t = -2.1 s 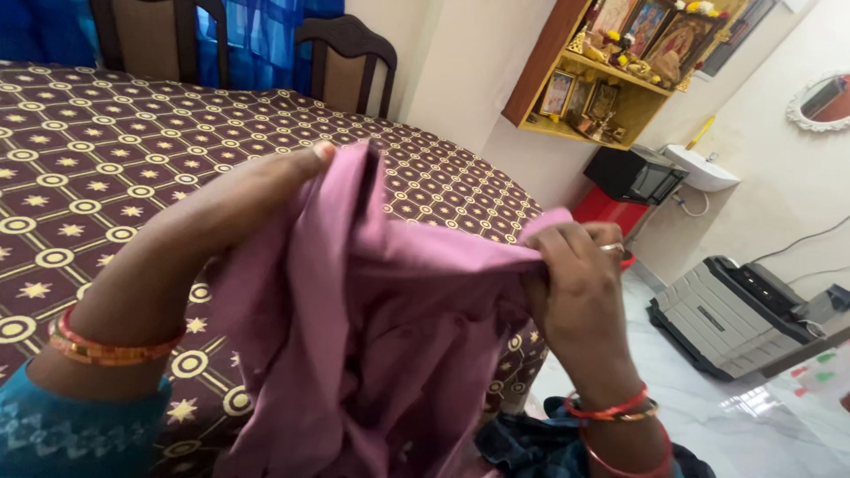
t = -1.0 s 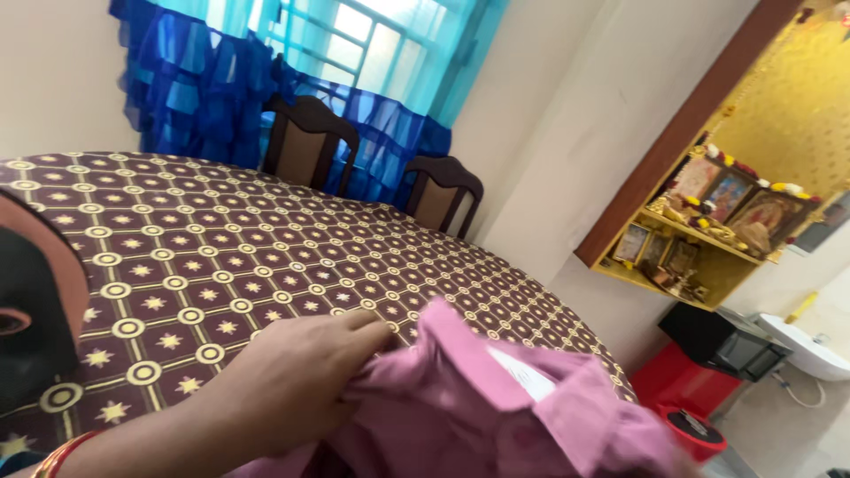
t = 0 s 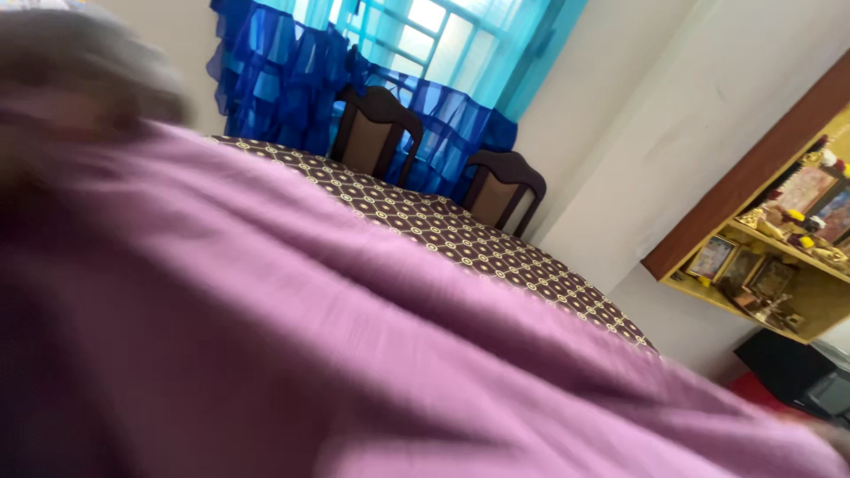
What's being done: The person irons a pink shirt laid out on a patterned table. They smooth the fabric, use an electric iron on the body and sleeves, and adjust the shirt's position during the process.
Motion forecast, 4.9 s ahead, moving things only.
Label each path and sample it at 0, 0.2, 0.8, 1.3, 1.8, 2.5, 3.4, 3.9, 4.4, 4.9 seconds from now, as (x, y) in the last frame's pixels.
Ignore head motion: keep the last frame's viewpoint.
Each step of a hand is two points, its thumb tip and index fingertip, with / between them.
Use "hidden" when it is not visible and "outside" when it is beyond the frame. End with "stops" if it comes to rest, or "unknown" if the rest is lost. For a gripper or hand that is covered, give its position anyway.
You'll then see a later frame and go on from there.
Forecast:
pink button-up shirt: (359, 358) (385, 370) (377, 391) (376, 422) (374, 416) (388, 334) (392, 350) (390, 369) (388, 377) (387, 376)
left hand: (107, 192)/(140, 171) (238, 249)/(259, 250) (336, 274)/(330, 256) (295, 291)/(297, 269) (315, 263)/(308, 271) (351, 231)/(363, 201) (379, 445)/(382, 415) outside/(287, 431) (195, 457)/(229, 420) outside/(255, 451)
right hand: (594, 389)/(628, 363) (590, 366)/(619, 343) (460, 316)/(474, 290) (488, 376)/(497, 357) (484, 340)/(481, 339) (493, 258)/(505, 253) (435, 466)/(432, 430) (635, 472)/(644, 460) (546, 473)/(545, 460) outside/(586, 475)

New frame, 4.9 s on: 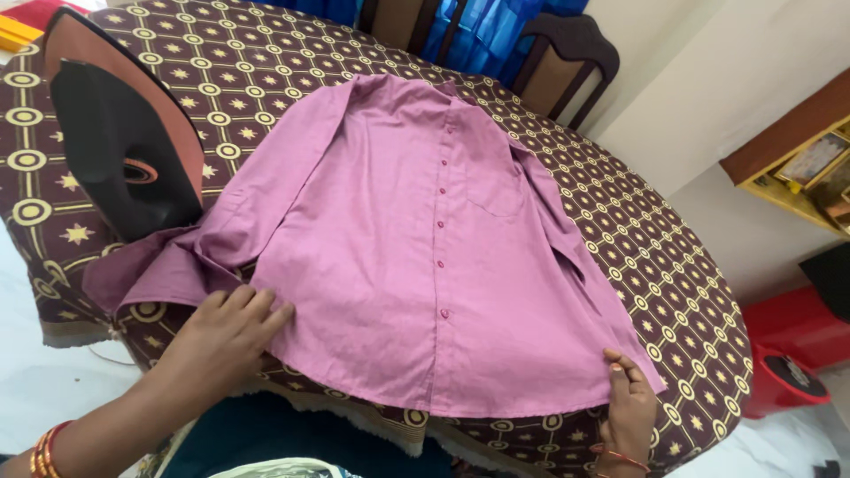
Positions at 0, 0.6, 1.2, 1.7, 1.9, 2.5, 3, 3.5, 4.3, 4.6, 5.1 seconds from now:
pink button-up shirt: (418, 246) (414, 247) (407, 251) (396, 258) (401, 259) (422, 246) (421, 209) (419, 203) (409, 211) (408, 215) (411, 202)
left hand: (250, 356)/(289, 299) (184, 382)/(210, 350) (269, 305)/(259, 268) (246, 290)/(257, 270) (236, 296)/(252, 277) (343, 154)/(336, 147) (287, 87)/(280, 83) (295, 50)/(276, 20) (395, 132)/(383, 130) (398, 109)/(393, 103) (417, 162)/(405, 138)
right hand: (613, 365)/(608, 354) (630, 418)/(615, 402) (587, 357)/(600, 346) (610, 376)/(604, 363) (611, 392)/(601, 380) (570, 266)/(585, 275) (581, 236)/(583, 247) (587, 217)/(617, 213) (458, 169)/(457, 164) (473, 156)/(473, 163) (421, 173)/(435, 161)

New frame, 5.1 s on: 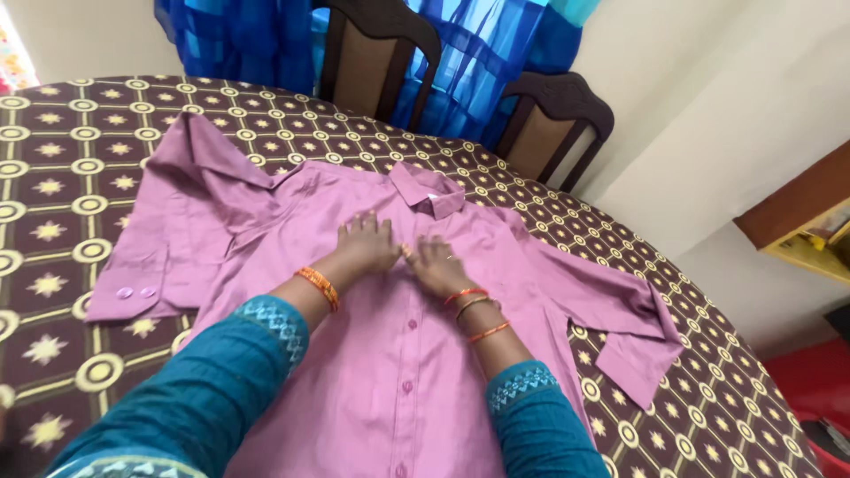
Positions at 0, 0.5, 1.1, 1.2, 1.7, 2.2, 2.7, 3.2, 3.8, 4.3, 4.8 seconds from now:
pink button-up shirt: (396, 332) (433, 367) (390, 390) (390, 398) (405, 395) (406, 371) stops
left hand: (401, 248)/(384, 217) (341, 336)/(314, 286) (183, 473)/(133, 451) outside outside outside outside unknown
right hand: (407, 259)/(423, 238) (525, 389)/(549, 361) outside/(606, 449) outside/(614, 473) outside outside outside outside outside outside outside

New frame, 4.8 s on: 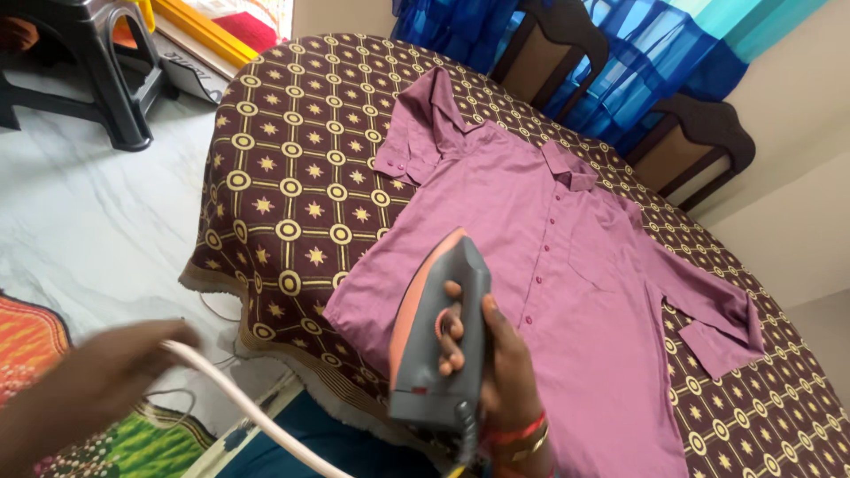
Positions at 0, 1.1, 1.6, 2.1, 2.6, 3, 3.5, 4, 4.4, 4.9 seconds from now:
black and salmon electric iron: (441, 332) (467, 198) (460, 237) (462, 202) (420, 288) (452, 319) (400, 355) (475, 391) (470, 356) (473, 320)
left hand: (186, 360)/(204, 346) (402, 144)/(409, 129) (445, 162)/(427, 158) (439, 161)/(434, 153) (436, 170)/(438, 161) (401, 252)/(415, 250) (385, 254)/(399, 234) (405, 294)/(413, 263) (403, 312)/(406, 274) (411, 316)/(407, 271)
right hand: (489, 304)/(449, 290) (477, 178)/(472, 172) (472, 223)/(466, 207) (471, 181)/(464, 173) (428, 293)/(424, 262) (467, 300)/(458, 276) (414, 337)/(411, 299) (497, 353)/(498, 319) (491, 321)/(493, 281) (492, 281)/(493, 248)

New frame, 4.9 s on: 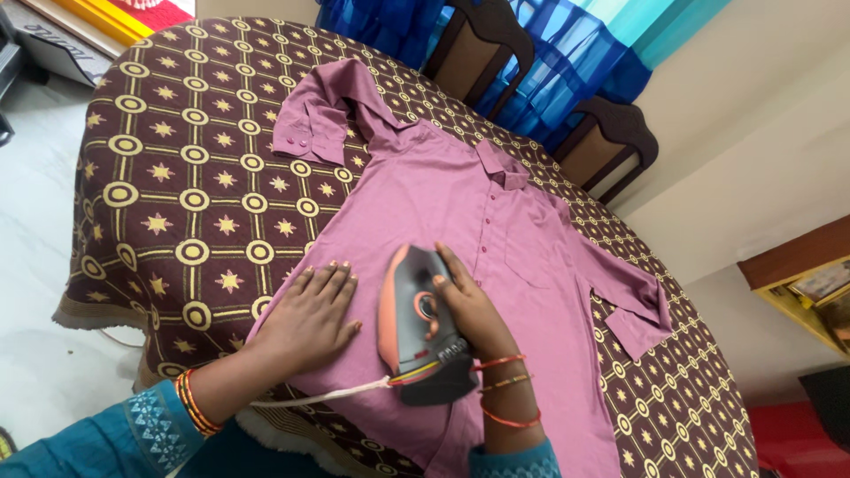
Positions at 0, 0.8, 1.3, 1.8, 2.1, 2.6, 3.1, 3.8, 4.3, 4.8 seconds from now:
black and salmon electric iron: (421, 323) (447, 262) (446, 240) (410, 208) (422, 173) (427, 172) (437, 173) (473, 208) (458, 172) (422, 178)
left hand: (354, 318)/(348, 271) (364, 275)/(359, 261) (375, 165)/(377, 149) (373, 161)/(374, 142) (368, 160)/(370, 143) (381, 167)/(372, 139) (396, 184)/(396, 159) (401, 191)/(399, 163) (400, 187)/(396, 158) (371, 164)/(374, 143)
right hand: (437, 280)/(437, 246) (464, 228)/(467, 204) (460, 203)/(465, 184) (423, 166)/(429, 144) (436, 135)/(442, 126) (444, 137)/(456, 128) (450, 136)/(449, 141) (487, 173)/(488, 173) (472, 139)/(468, 144) (433, 142)/(433, 143)

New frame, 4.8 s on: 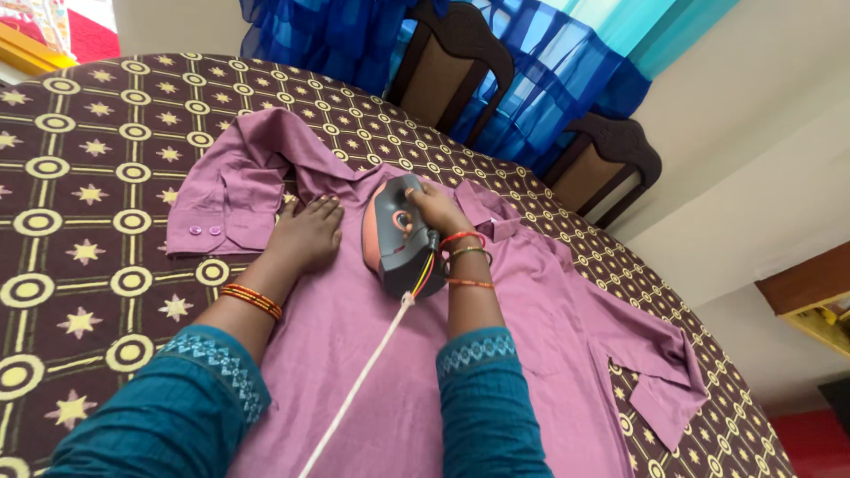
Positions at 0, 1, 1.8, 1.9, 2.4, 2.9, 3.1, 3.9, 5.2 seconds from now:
black and salmon electric iron: (401, 235) (382, 302) (391, 390) (391, 374) outside (400, 442) (422, 357) (449, 232) (456, 456)
left hand: (337, 234)/(339, 206) (327, 212)/(343, 193) (317, 278)/(333, 251) (316, 277)/(332, 251) (320, 277)/(336, 251) (335, 279)/(355, 245) (347, 291)/(356, 260) (342, 313)/(348, 275) (357, 292)/(361, 263)
right hand: (409, 193)/(410, 192) (386, 261)/(377, 262) (396, 352)/(383, 339) (400, 337)/(389, 330) outside/(332, 460) (410, 406)/(399, 378) (430, 315)/(423, 316) (460, 194)/(458, 208) (471, 405)/(454, 394)

